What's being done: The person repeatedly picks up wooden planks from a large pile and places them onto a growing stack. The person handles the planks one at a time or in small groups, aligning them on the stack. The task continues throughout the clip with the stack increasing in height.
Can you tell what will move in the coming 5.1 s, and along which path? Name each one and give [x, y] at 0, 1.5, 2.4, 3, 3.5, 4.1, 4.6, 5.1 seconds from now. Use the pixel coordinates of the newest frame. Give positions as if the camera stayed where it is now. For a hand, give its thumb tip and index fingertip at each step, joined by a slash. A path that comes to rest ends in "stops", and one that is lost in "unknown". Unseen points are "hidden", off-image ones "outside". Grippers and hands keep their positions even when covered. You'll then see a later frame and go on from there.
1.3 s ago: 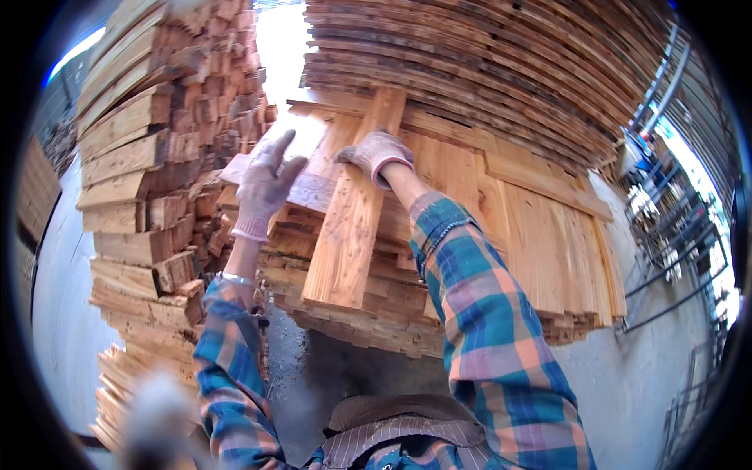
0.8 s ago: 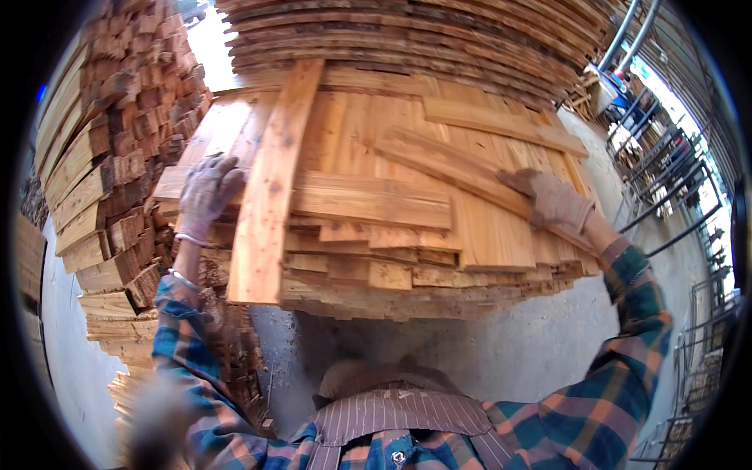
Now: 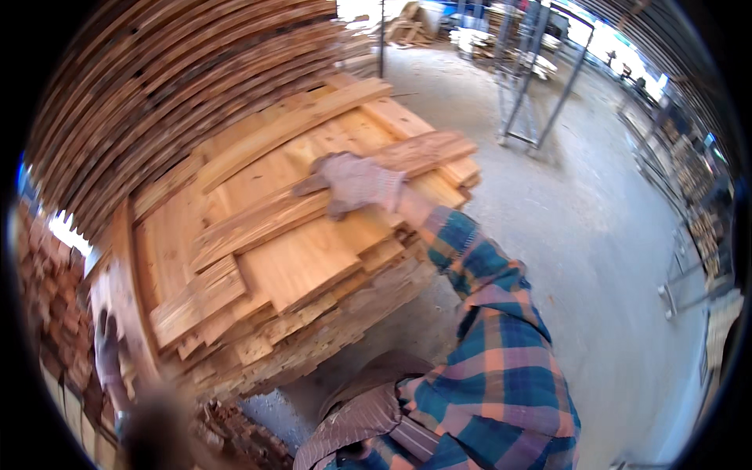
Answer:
reddish-brown wooden plank: [335, 194] [263, 224] stops
bunch of pale wooden planks: hidden outside hidden hidden [110, 458] [121, 466] outside outside
left hand: [113, 319]/[109, 308] outside [106, 453]/[115, 453] outside outside/[137, 461] outside/[135, 468] outside outside
right hand: [340, 214]/[304, 192] [240, 398]/[204, 381] [95, 422]/[93, 410] [80, 388]/[75, 365] [97, 430]/[87, 404] [122, 462]/[117, 447] outside outside

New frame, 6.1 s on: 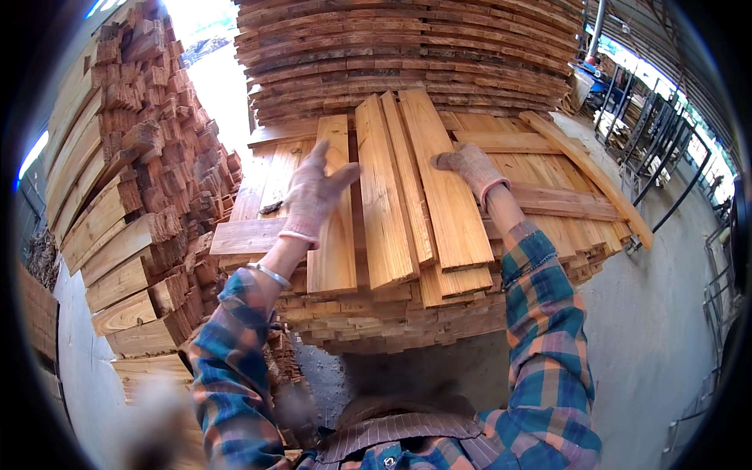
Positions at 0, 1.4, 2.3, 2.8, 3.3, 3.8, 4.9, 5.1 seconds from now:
bunch of pale wooden planks: [399, 188] [390, 200] [364, 201] [357, 197] [350, 207] [351, 204] [333, 175] [321, 176]
left hand: [355, 168]/[321, 141] [401, 204]/[399, 183] [282, 173]/[253, 156] [245, 173]/[252, 164] [242, 189]/[244, 191] [252, 172]/[247, 176] [361, 277]/[357, 238] [359, 278]/[349, 240]
right hand: [432, 162]/[443, 156] [485, 162]/[486, 152] [420, 167]/[443, 141] [426, 156]/[438, 137] [424, 163]/[431, 151] [424, 169]/[430, 148] [394, 276]/[385, 234] [391, 271]/[379, 230]

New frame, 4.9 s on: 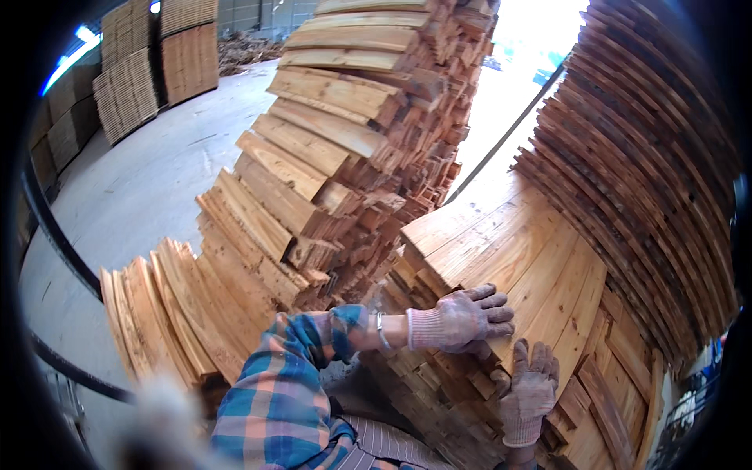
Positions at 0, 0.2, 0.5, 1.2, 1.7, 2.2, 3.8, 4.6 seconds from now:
bunch of knotty wooden planks: [282, 176] [282, 176] [282, 176] [278, 181] [265, 202] [266, 198] [261, 213] [228, 211]
left hand: [480, 352]/[509, 327] [482, 351]/[505, 324] [371, 313]/[356, 269] [282, 187]/[272, 185] [254, 219]/[254, 200] [249, 200]/[256, 197] [238, 223]/[238, 220] [211, 237]/[220, 231]
right hand: [499, 373]/[526, 343] [499, 368]/[526, 337] [483, 380]/[510, 353] [332, 197]/[346, 180] [325, 230]/[337, 212] [308, 213]/[327, 212] [313, 252]/[332, 244] [259, 248]/[275, 225]

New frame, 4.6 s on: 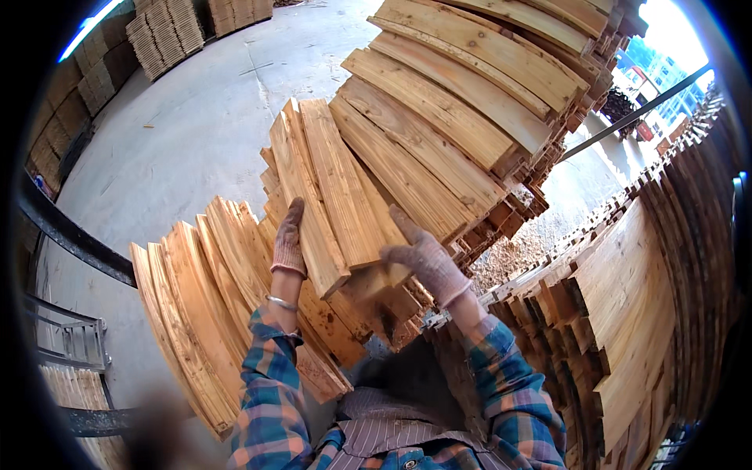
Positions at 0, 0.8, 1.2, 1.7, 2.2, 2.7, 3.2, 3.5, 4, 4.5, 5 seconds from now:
bunch of knotty wooden planks: [335, 194] [360, 311] [586, 443] [625, 448] [623, 445] [620, 449] [618, 446] [620, 443] [621, 443] [625, 440] [621, 453]
left hand: [292, 210]/[304, 200] [307, 316]/[330, 305] [555, 434]/[563, 403] [647, 422]/[643, 399] [646, 411]/[645, 384] [639, 405]/[641, 383] [635, 385]/[646, 360] [638, 386]/[645, 360] [641, 375]/[648, 352] [623, 466]/[638, 456] [633, 449]/[648, 435]
right hand: [382, 256]/[396, 214] [377, 335]/[375, 308] outside/[615, 430] [635, 460]/[640, 457] [636, 448]/[651, 442] [637, 460]/[641, 452] [641, 453]/[643, 446] [638, 453]/[642, 449] [637, 445]/[641, 440] [640, 435]/[640, 431] [644, 452]/[642, 448]

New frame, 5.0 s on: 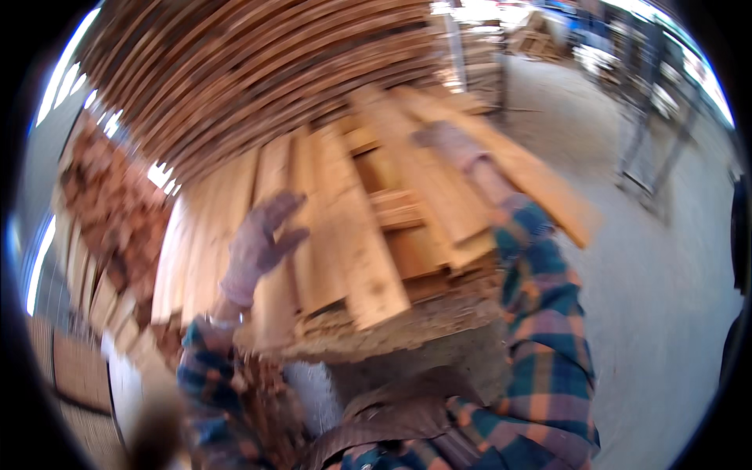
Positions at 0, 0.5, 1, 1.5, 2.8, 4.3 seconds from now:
long orange wooden plank: [511, 162] [511, 162] [511, 162] [511, 162] [460, 165] [311, 199]
bunch of knotty wooden planks: [358, 217] [340, 221] [322, 229] [344, 222] [345, 221] [306, 230]
left hand: [301, 226]/[296, 195] [232, 247]/[229, 233] [230, 250]/[223, 234] [232, 237]/[225, 219] [301, 222]/[289, 200] [381, 331]/[358, 284]
right hand: [421, 139]/[427, 140] [377, 156]/[392, 157] [328, 187]/[358, 156] [392, 164]/[399, 147] [431, 135]/[439, 147] [362, 231]/[326, 189]

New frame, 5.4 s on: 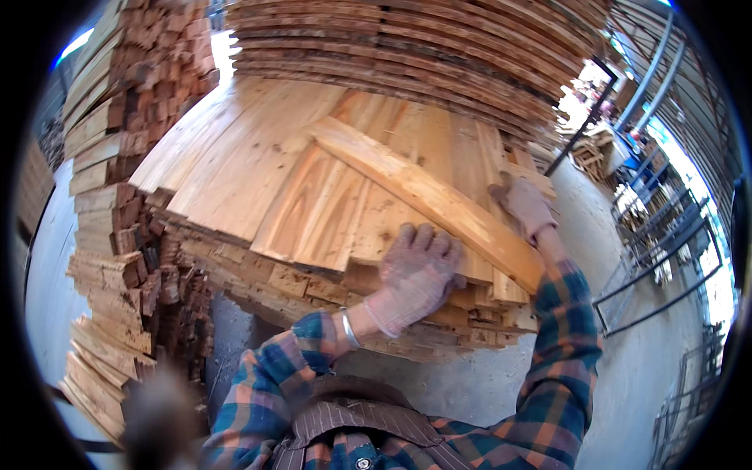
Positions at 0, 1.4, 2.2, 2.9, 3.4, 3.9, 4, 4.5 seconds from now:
long orange wooden plank: [429, 197] [429, 197] [429, 197] [429, 197] [255, 197] [247, 164] stops
bunch of knotty wooden planks: [394, 200] [234, 159] stops
narrow pale wooden plank: hidden [101, 347] [126, 352] [197, 112] [288, 97] [281, 95] [281, 94] [202, 116]
left hand: [450, 281]/[447, 251] [145, 362]/[139, 371] [193, 354]/[190, 344] [187, 183]/[178, 145] [237, 179]/[234, 155] [243, 173]/[236, 164] [243, 173]/[236, 165] [203, 170]/[203, 153]
right hand: [485, 193]/[498, 178] [235, 202]/[226, 171] [137, 362]/[136, 345] [249, 141]/[256, 105] [317, 112]/[323, 92] [335, 103]/[330, 90] [334, 105]/[330, 91] [162, 122]/[172, 90]

